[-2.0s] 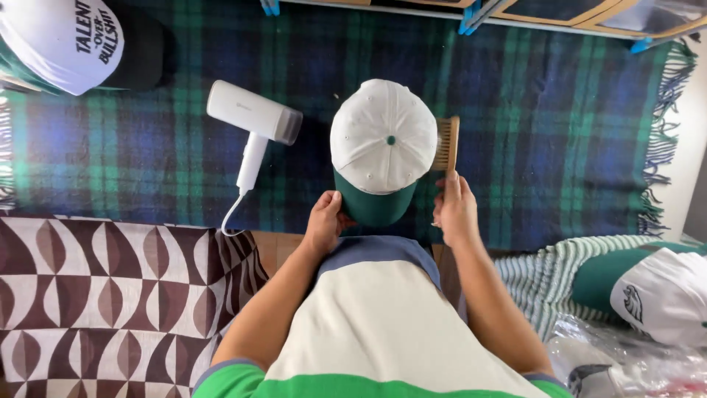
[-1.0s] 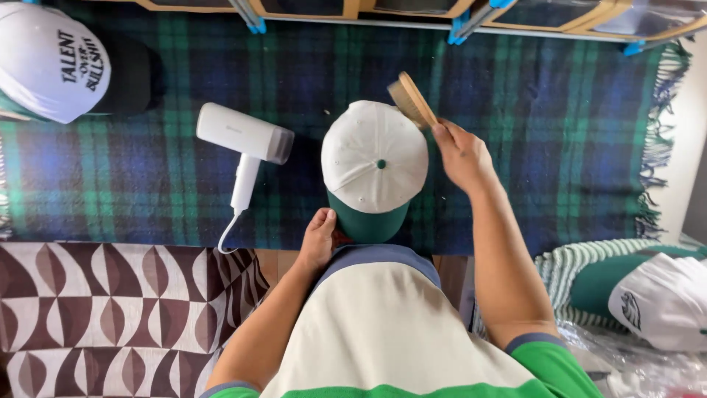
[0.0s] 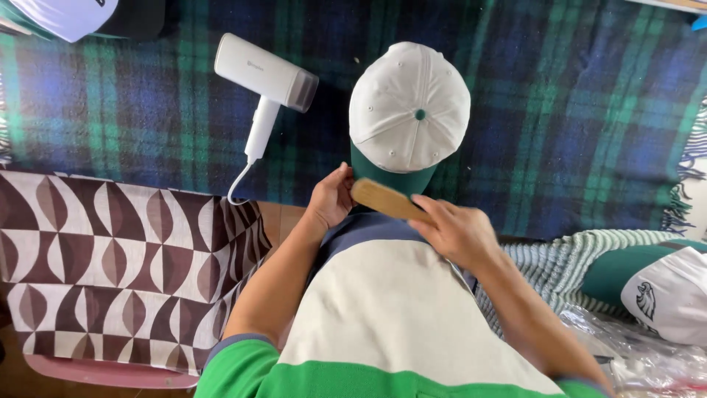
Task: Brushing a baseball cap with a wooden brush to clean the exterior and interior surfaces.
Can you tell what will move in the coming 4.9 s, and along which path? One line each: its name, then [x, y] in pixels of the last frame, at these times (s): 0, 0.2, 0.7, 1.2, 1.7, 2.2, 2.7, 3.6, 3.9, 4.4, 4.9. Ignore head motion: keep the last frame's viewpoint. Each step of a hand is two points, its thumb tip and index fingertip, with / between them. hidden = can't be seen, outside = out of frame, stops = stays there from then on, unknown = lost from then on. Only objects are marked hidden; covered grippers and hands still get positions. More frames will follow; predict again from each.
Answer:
wooden brush: [392, 203] [363, 180] [364, 216] [359, 203] [408, 200] [454, 182] [452, 177] [475, 133] [482, 144] [426, 168] [461, 153]
left hand: [342, 163]/[354, 173] [319, 161]/[349, 168] [306, 162]/[351, 166] [306, 152]/[350, 158] [349, 168]/[351, 173] [351, 166]/[354, 171] stops
right hand: [412, 220]/[414, 197] [393, 205]/[378, 179] [383, 227]/[378, 215] [377, 215]/[370, 199] [425, 211]/[425, 201] [476, 193]/[481, 190] [474, 189]/[476, 183] [476, 164]/[482, 170] [481, 169]/[485, 168] [439, 185]/[448, 168] [465, 167]/[449, 177]

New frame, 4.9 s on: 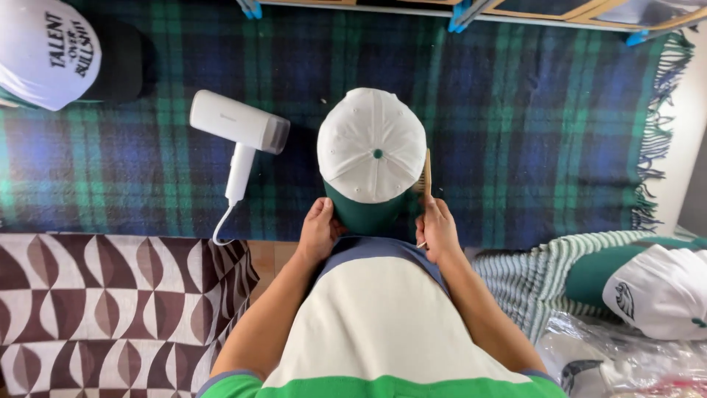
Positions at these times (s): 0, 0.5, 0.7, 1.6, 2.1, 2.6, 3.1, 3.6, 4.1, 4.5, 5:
wooden brush: [426, 182] [441, 152] [398, 149] [418, 111] [353, 101] [364, 123] [339, 87] [319, 102] [327, 146] [307, 161] [301, 142]
left hand: [327, 201]/[335, 203] [328, 200]/[335, 203] [328, 202]/[335, 205] [327, 202]/[334, 204] [361, 142]/[349, 117] [338, 142]/[342, 126] [318, 86]/[319, 91] [297, 128]/[293, 112] [317, 178]/[305, 151] [301, 181]/[300, 168] [293, 167]/[290, 147]
right hand: [431, 196]/[419, 206] [447, 179]/[444, 168] [421, 184]/[417, 163] [432, 155]/[433, 127] [369, 154]/[381, 128] [414, 113]/[399, 97] [412, 106]/[395, 105] [405, 98]/[392, 92] [384, 105]/[381, 89] [383, 98]/[382, 87] [388, 102]/[386, 90]

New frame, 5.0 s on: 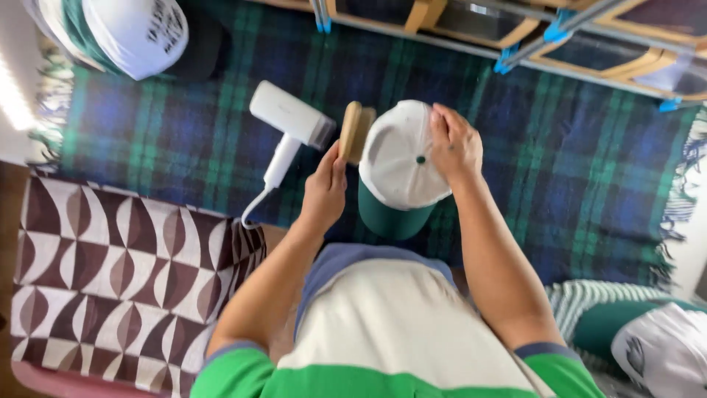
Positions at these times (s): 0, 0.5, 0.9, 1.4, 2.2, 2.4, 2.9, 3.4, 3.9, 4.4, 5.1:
wooden brush: [352, 138] [346, 160] [404, 154] [411, 117] [426, 100] [379, 116] [385, 106] [380, 107] [350, 162] [353, 174] [361, 195]
left hand: [341, 159]/[340, 142] [335, 181]/[335, 166] [378, 173]/[388, 143] [381, 131]/[394, 111] [398, 115]/[412, 89] [351, 139]/[363, 122] [366, 110]/[370, 113] [360, 127]/[363, 110] [345, 182]/[339, 166] [346, 197]/[343, 182] [353, 221]/[347, 195]
right hand: [436, 118]/[435, 107] [439, 111]/[438, 103] [441, 109]/[438, 105] [457, 116]/[446, 114] [458, 114]/[449, 114] [457, 118]/[447, 115] [456, 119]/[445, 116] [451, 117]/[445, 115] [426, 111]/[427, 102] [430, 109]/[429, 103] [443, 102]/[439, 107]

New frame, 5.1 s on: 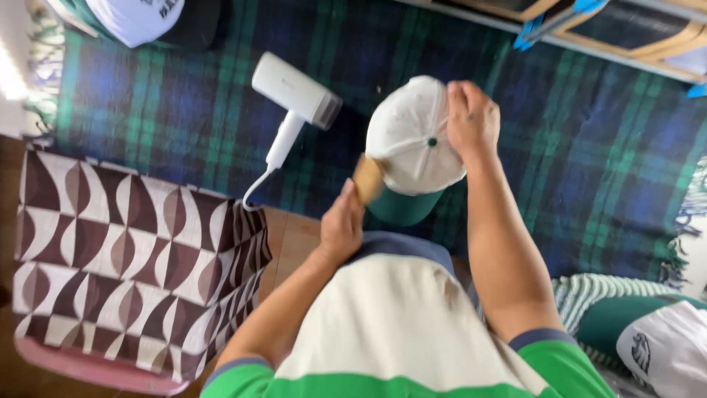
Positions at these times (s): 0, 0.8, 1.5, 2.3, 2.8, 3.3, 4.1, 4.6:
wooden brush: [366, 182] [354, 148] [349, 144] [386, 83] [385, 84] [424, 131] [465, 104] [491, 128]
left hand: [357, 209]/[350, 183] [353, 171]/[344, 147] [343, 163]/[336, 145] [371, 90]/[373, 84] [397, 122]/[387, 113] [398, 187]/[362, 147] [370, 175]/[353, 141] [403, 137]/[407, 108]
right hand: [455, 84]/[450, 90] [454, 88]/[448, 92] [461, 91]/[454, 93] [463, 95]/[451, 101] [394, 160]/[412, 119] [453, 153]/[448, 140] [481, 138]/[480, 118] [501, 156]/[500, 142]

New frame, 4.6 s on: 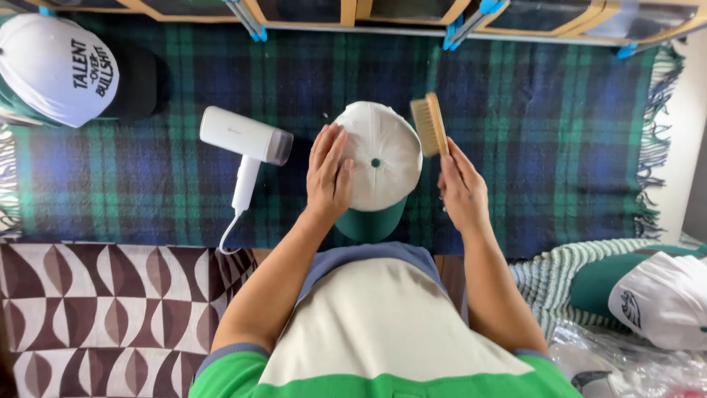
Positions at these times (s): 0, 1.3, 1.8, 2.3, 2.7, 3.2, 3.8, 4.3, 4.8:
wooden brush: [433, 132] [437, 170] [434, 155] [405, 214] [432, 194] [340, 222] [453, 205] [454, 194] [440, 197]
left hand: [348, 160]/[344, 133] [342, 161]/[341, 133] [342, 164]/[342, 135] [342, 161]/[343, 134] [316, 178]/[307, 158] [301, 192]/[332, 206] [329, 205]/[334, 207] stops
right hand: [448, 157]/[445, 142] [440, 194]/[441, 190] [439, 178]/[422, 180] [414, 236]/[424, 226] [433, 223]/[439, 218] [357, 242]/[364, 242] [460, 225]/[469, 217] [464, 212]/[470, 200] [458, 208]/[464, 205]

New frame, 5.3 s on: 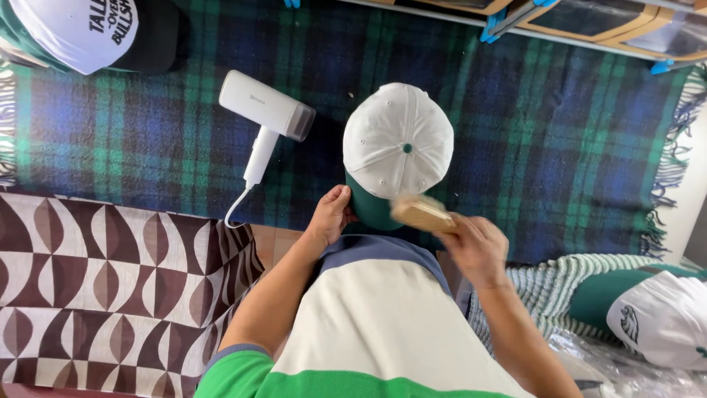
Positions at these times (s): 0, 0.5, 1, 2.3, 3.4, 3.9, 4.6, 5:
wooden brush: [429, 217] [460, 175] [456, 159] [473, 101] [449, 101] [448, 99] [434, 125] [462, 154]
left hand: [347, 190]/[352, 196] [348, 190]/[353, 196] [344, 189]/[350, 195] [385, 115]/[380, 93] [388, 80]/[384, 89] stops
right hand: [438, 228]/[448, 218] [457, 202]/[439, 210] [459, 180]/[448, 181] [479, 134]/[490, 114] [468, 132]/[467, 108] [468, 127]/[468, 109] [456, 164]/[458, 140] [466, 183]/[467, 166]

